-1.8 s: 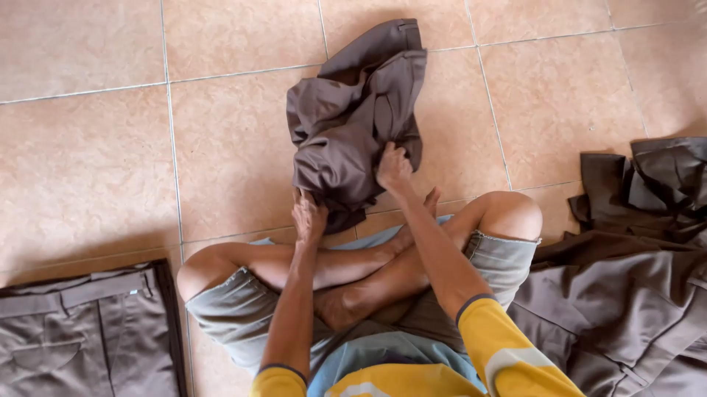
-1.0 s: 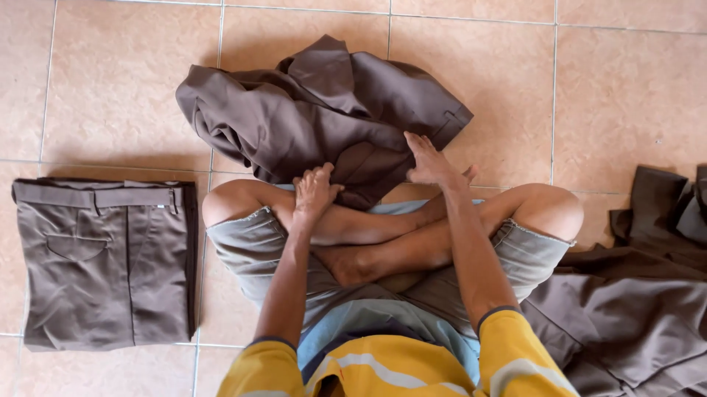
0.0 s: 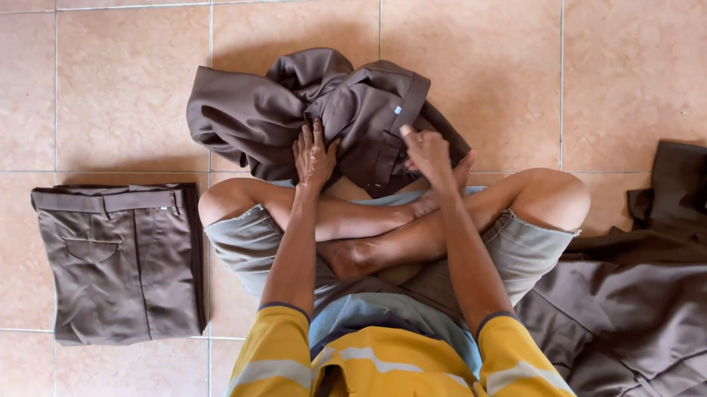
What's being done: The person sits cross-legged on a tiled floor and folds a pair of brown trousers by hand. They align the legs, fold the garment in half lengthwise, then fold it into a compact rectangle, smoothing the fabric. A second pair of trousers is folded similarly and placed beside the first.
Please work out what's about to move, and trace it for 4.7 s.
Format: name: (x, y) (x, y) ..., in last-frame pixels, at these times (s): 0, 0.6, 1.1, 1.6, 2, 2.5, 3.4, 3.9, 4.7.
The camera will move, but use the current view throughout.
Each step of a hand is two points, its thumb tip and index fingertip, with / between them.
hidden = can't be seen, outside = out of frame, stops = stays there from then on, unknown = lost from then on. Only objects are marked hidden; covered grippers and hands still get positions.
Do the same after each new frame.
brown trousers: (326, 114) (326, 117) (314, 115) (313, 113) (314, 116) (322, 122) (311, 116) (323, 127) (327, 119)
left hand: (338, 140)/(316, 120) (339, 156)/(318, 130) (373, 146)/(363, 112) (347, 125)/(344, 107) (386, 150)/(379, 108) (288, 120)/(286, 126) (353, 101)/(352, 91) (306, 123)/(308, 134) (366, 137)/(363, 124)
right hand: (400, 132)/(406, 147) (383, 143)/(391, 137) (382, 137)/(374, 128) (383, 150)/(382, 148) (388, 142)/(380, 129) (414, 123)/(416, 116) (410, 118)/(421, 96) (369, 170)/(374, 155) (405, 156)/(406, 119)

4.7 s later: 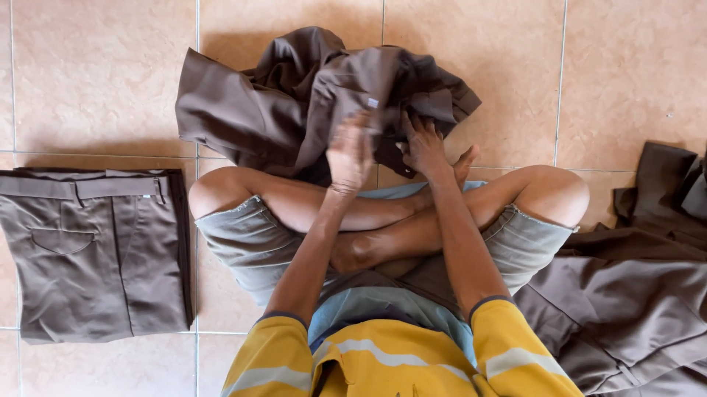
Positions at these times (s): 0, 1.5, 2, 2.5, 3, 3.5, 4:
brown trousers: (326, 108) (295, 112) (330, 124) (322, 133) (301, 133) (324, 121) (379, 54)
left hand: (368, 129)/(366, 116) (329, 73)/(335, 66) (417, 129)/(423, 115) (409, 157)/(418, 150) (376, 127)/(367, 113) (446, 145)/(438, 137) (259, 87)/(256, 90)
right hand: (402, 149)/(405, 112) (400, 158)/(401, 143) (443, 151)/(433, 150) (430, 185)/(425, 173) (395, 169)/(391, 159) (306, 157)/(296, 130) (440, 129)/(435, 114)

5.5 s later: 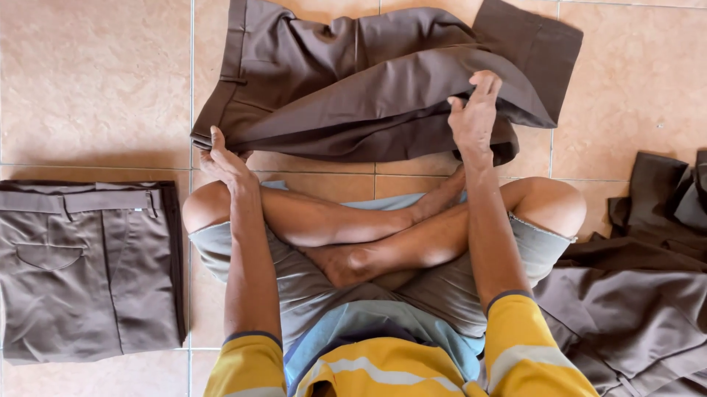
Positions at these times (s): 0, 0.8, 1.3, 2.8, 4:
brown trousers: (381, 88) (381, 90) (371, 81) (405, 75) (344, 93)
left hand: (213, 128)/(218, 131) (208, 128)/(209, 131) (207, 130)/(209, 136) (404, 103)/(412, 95) (235, 139)/(237, 127)
right hand: (454, 101)/(474, 83) (442, 125)/(446, 122) (489, 115)/(489, 113) (466, 115)/(465, 106) (449, 80)/(441, 72)

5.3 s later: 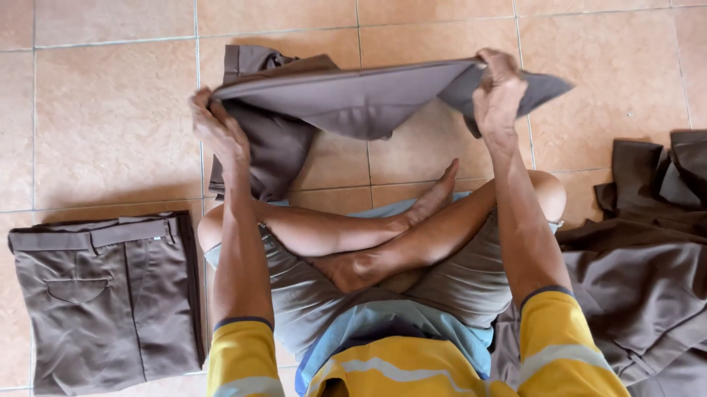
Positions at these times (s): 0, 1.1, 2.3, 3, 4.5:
brown trousers: (348, 99) (321, 119) (320, 122) (323, 119) (286, 127)
left hand: (210, 105)/(211, 94) (287, 158)/(284, 148) (329, 131)/(316, 113) (338, 139)/(317, 106) (366, 198)/(362, 179)
right hand: (486, 79)/(475, 54) (444, 120)/(459, 114) (454, 120)/(458, 133) (450, 118)/(465, 106) (389, 131)/(403, 131)

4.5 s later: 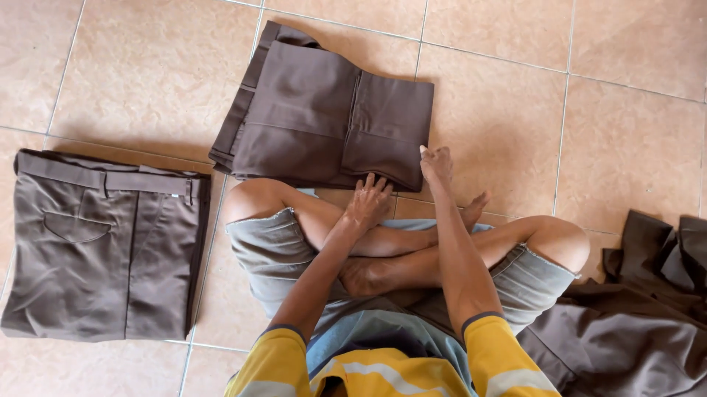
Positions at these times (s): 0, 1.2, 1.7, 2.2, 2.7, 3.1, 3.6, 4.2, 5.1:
brown trousers: (326, 119) (387, 127) (374, 120) (379, 121) (361, 117) (344, 115) (345, 114) (347, 112) (370, 125)
left hand: (387, 207)/(389, 187) (378, 179)/(370, 141) (381, 179)/(381, 168) (410, 201)/(413, 195) (389, 161)/(385, 159) (357, 158)/(349, 151) (354, 145)/(347, 139) (356, 141)/(352, 133) (370, 161)/(343, 130)
right hand: (423, 148)/(436, 151) (486, 166)/(495, 162) (500, 154)/(503, 157) (458, 160)/(475, 159) (436, 159)/(430, 150) (474, 151)/(481, 155) (464, 153)/(476, 154) (476, 155)/(484, 160) (407, 177)/(421, 146)

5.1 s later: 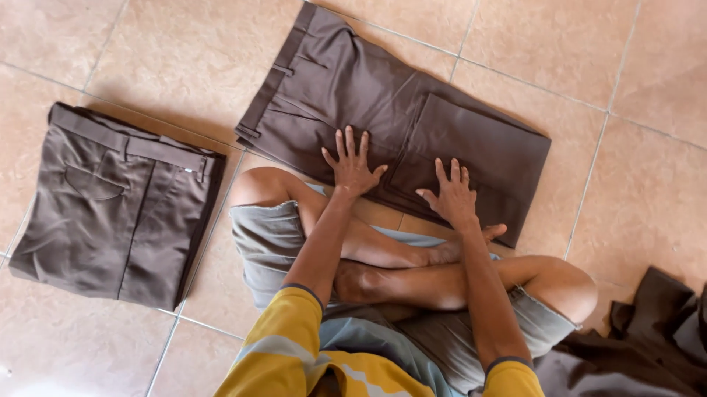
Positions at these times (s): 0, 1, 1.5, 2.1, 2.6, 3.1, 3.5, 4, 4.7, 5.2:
brown trousers: (392, 132) (417, 147) (395, 132) (384, 130) (385, 129) (383, 129) (387, 129) (391, 127) (388, 126) (426, 130)
left hand: (386, 168)/(364, 133) (407, 195)/(416, 180) (409, 220)/(415, 203) (405, 204)/(395, 194) (425, 216)/(406, 177) (427, 214)/(407, 178) (426, 213)/(407, 177) (429, 224)/(411, 182) (405, 198)/(404, 182) (370, 153)/(341, 148)
right hand: (420, 189)/(439, 162) (577, 173)/(584, 184) (411, 72)/(408, 69) (428, 178)/(439, 182) (467, 162)/(471, 156) (456, 146)/(453, 144) (484, 124)/(481, 127) (487, 116)/(490, 117) (435, 159)/(455, 156) (459, 173)/(465, 150)

